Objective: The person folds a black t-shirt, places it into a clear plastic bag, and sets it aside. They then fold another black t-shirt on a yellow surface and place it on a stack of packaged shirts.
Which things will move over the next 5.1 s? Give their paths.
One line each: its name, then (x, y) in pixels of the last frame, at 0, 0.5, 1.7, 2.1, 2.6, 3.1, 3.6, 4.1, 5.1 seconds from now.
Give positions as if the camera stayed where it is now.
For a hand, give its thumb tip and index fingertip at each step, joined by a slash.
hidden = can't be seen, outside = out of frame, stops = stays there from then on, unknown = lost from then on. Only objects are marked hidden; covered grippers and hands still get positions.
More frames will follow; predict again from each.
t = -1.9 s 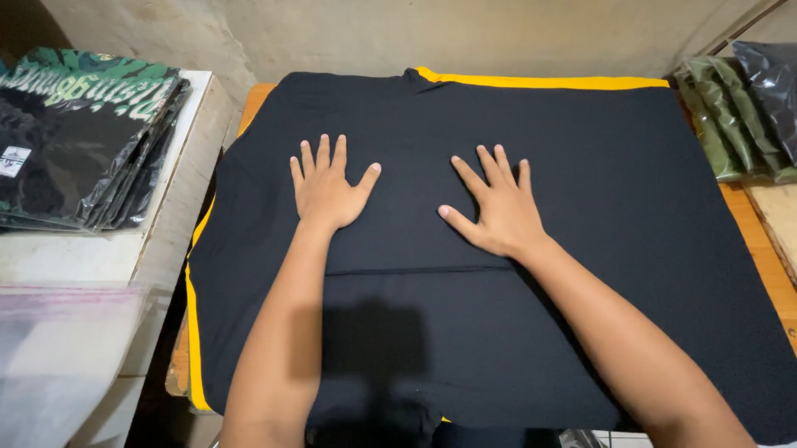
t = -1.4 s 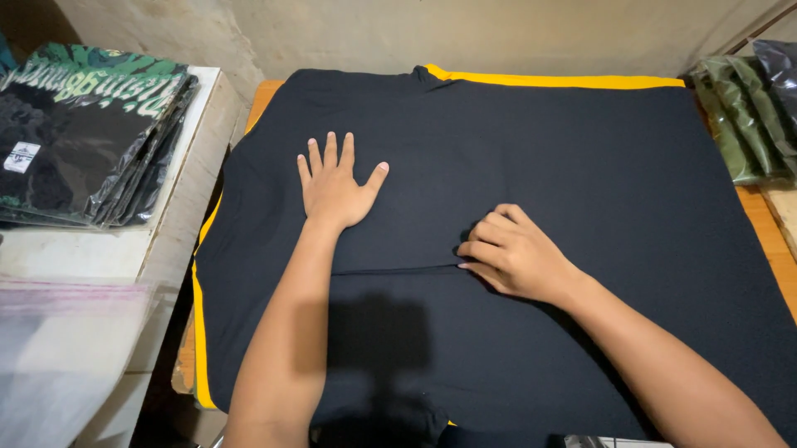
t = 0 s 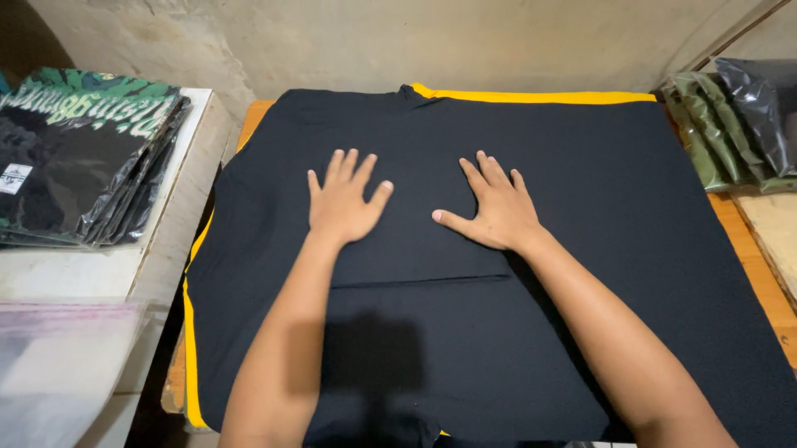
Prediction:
folded black t-shirt: (413, 221) (407, 220) (423, 175) (419, 183) (408, 208) (409, 210) (401, 214) (408, 218) (386, 279)
left hand: (388, 185)/(373, 159) (339, 166)/(344, 160) (317, 151)/(316, 142) (304, 139)/(303, 124) (325, 165)/(307, 156) (346, 178)/(315, 160) (334, 186)/(300, 156) (375, 259)/(323, 229) (300, 320)/(278, 302)
right hand: (435, 215)/(463, 165) (460, 226)/(496, 181) (514, 193)/(518, 177) (550, 194)/(533, 198) (493, 213)/(501, 200) (497, 214)/(503, 217) (488, 250)/(486, 238) (489, 252)/(489, 240) (466, 349)/(475, 337)

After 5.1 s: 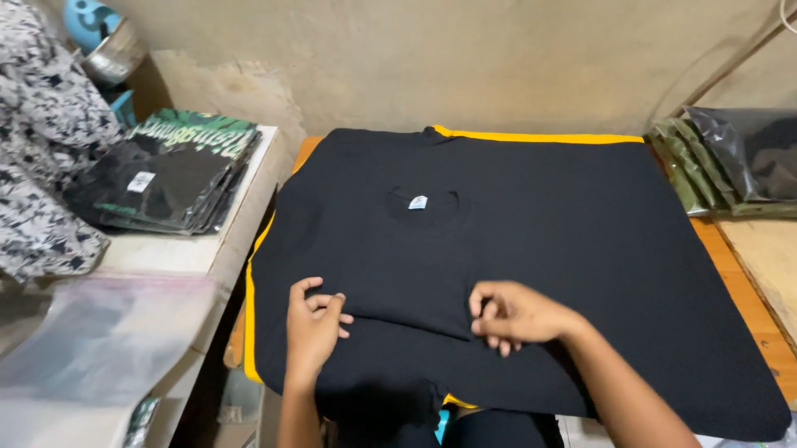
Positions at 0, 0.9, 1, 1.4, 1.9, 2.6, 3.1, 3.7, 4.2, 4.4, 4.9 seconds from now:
folded black t-shirt: (408, 264) (411, 252) (429, 241) (498, 268) (627, 273) (640, 287) stops
clear plastic bag: hidden hidden hidden hidden hidden hidden hidden (104, 352) (176, 295) (195, 266) (487, 248)
left hand: (338, 296)/(321, 283) (406, 285)/(400, 281) (401, 263)/(394, 259) (441, 218)/(437, 198) (601, 209)/(626, 184) (550, 249)/(544, 223) (327, 326)/(309, 304) (178, 374)/(179, 350) (157, 344)/(159, 319) (234, 331)/(241, 292) (449, 312)/(471, 317)
right hand: (472, 328)/(479, 319) (442, 201)/(444, 187) (472, 192)/(477, 183) (548, 284)/(558, 286) (641, 335)/(667, 365) (619, 395)/(615, 412) (548, 381)/(544, 388) (551, 381)/(547, 390) (552, 385)/(546, 391) (551, 386)/(545, 392) (553, 394)/(547, 399)

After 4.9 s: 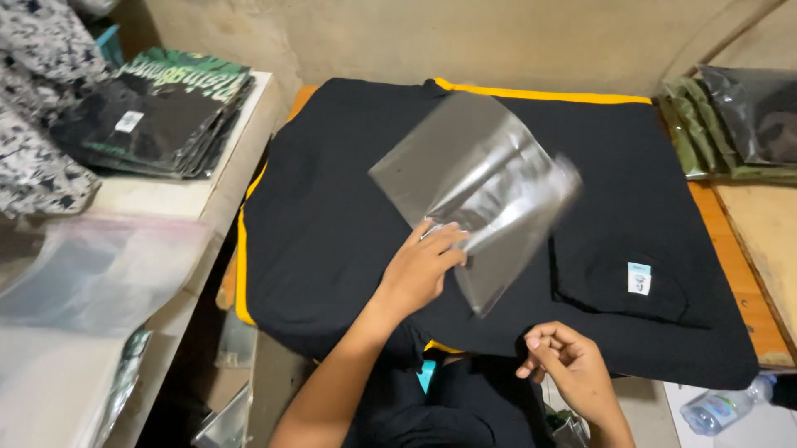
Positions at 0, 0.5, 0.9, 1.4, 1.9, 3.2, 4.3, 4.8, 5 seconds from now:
folded black t-shirt: (623, 246) (623, 246) (623, 246) (623, 246) (622, 247) (569, 233) (504, 226) (477, 246) (480, 251)
clear plastic bag: (476, 199) (444, 206) (425, 195) (411, 191) stops
left hand: (435, 262)/(456, 267) (366, 230)/(383, 234) (341, 212)/(366, 213) (439, 246)/(449, 231) (603, 260)/(567, 226) (571, 208)/(540, 159) (451, 155)/(456, 163) (437, 156)/(430, 159) (445, 159)/(430, 161)
right hand: (530, 341)/(525, 345) (523, 338)/(520, 346) (521, 337)/(518, 345) (622, 308)/(614, 308) (665, 254)/(703, 247) (581, 203)/(593, 152) (518, 213)/(506, 176) (482, 234)/(472, 168) (468, 227)/(463, 170)

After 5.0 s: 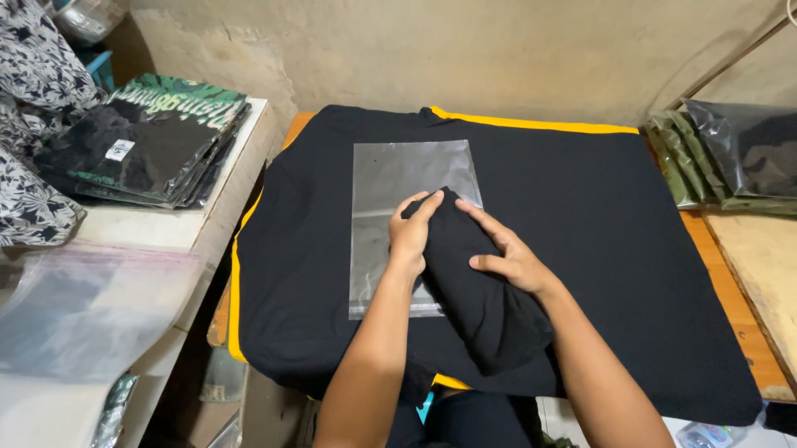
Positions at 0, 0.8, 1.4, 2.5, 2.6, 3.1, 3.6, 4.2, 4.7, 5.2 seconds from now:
folded black t-shirt: (479, 284) (513, 266) (538, 259) (505, 291) (503, 294) (489, 277) (491, 268) (511, 265) (511, 257) (517, 252)
clear plastic bag: (396, 214) (396, 214) (410, 185) (415, 170) (425, 172) (459, 173) (470, 191) (506, 224) (512, 261) (507, 238)
left hand: (444, 192)/(429, 193) (457, 217)/(436, 190) (423, 235)/(412, 238) (441, 209)/(448, 188) (454, 217)/(464, 196) (452, 212)/(449, 184) (471, 222)/(422, 193) (506, 285)/(473, 235) (539, 357)/(516, 300) (464, 189)/(402, 176)
right hand: (470, 262)/(463, 204) (512, 233)/(504, 189) (539, 234)/(531, 188) (497, 251)/(480, 209) (493, 252)/(478, 210) (488, 246)/(484, 197) (497, 246)/(496, 198) (505, 245)/(514, 183) (519, 227)/(512, 180) (506, 226)/(496, 167)

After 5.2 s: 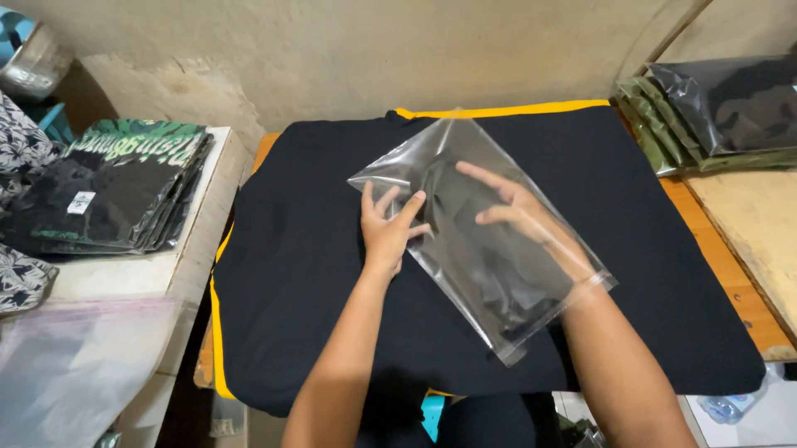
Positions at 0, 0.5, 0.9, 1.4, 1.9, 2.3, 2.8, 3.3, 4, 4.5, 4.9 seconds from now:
folded black t-shirt: (492, 246) (492, 250) (489, 237) (474, 239) (472, 241) (465, 241) (459, 242) (462, 240) (463, 245) (449, 247) (446, 249)
clear plastic bag: (479, 234) (483, 224) (481, 223) (468, 220) (469, 226) (448, 226) (449, 231) (453, 229) (455, 233) (438, 239) (437, 243)
left hand: (426, 191)/(366, 185) (418, 199)/(412, 213) (430, 228)/(434, 238) (410, 211)/(419, 232) (403, 223)/(412, 234) (387, 212)/(398, 222) (373, 226)/(384, 237) (369, 223)/(378, 235) (372, 233)/(374, 236) (353, 215)/(336, 202) (349, 219)/(344, 213)
right hand: (476, 222)/(459, 163) (476, 232)/(446, 183) (480, 214)/(468, 170) (456, 224)/(464, 178) (466, 245)/(469, 205) (424, 233)/(418, 206) (426, 236)/(420, 196) (405, 237)/(388, 213) (405, 241)/(391, 219) (403, 265)/(380, 233) (434, 307)/(458, 220)

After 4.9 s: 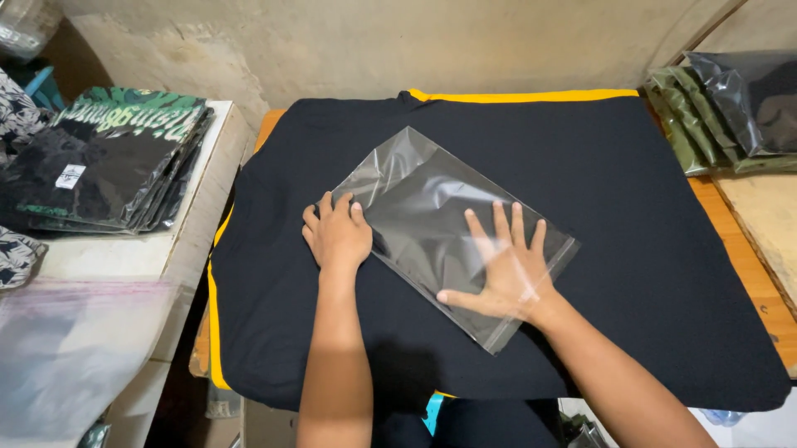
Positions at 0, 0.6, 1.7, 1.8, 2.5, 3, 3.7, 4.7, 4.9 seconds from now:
folded black t-shirt: (456, 244) (449, 249) (448, 251) (451, 249) (446, 245) (439, 243) (422, 222) (427, 226) (427, 228)
clear plastic bag: (446, 236) (437, 241) (438, 238) (438, 236) (439, 236) (431, 234) stops
left hand: (354, 207)/(348, 199) (395, 202)/(373, 186) (425, 205)/(393, 176) (424, 199)/(394, 170) (475, 336)/(474, 302) (458, 351)/(467, 348) stops
right hand: (440, 305)/(470, 213) (448, 328)/(447, 234) (466, 333)/(492, 240) (458, 330)/(492, 239) (455, 319)/(446, 262) (439, 303)/(423, 254) (400, 267)/(391, 222) (429, 329)/(401, 285) (433, 334)/(404, 289)

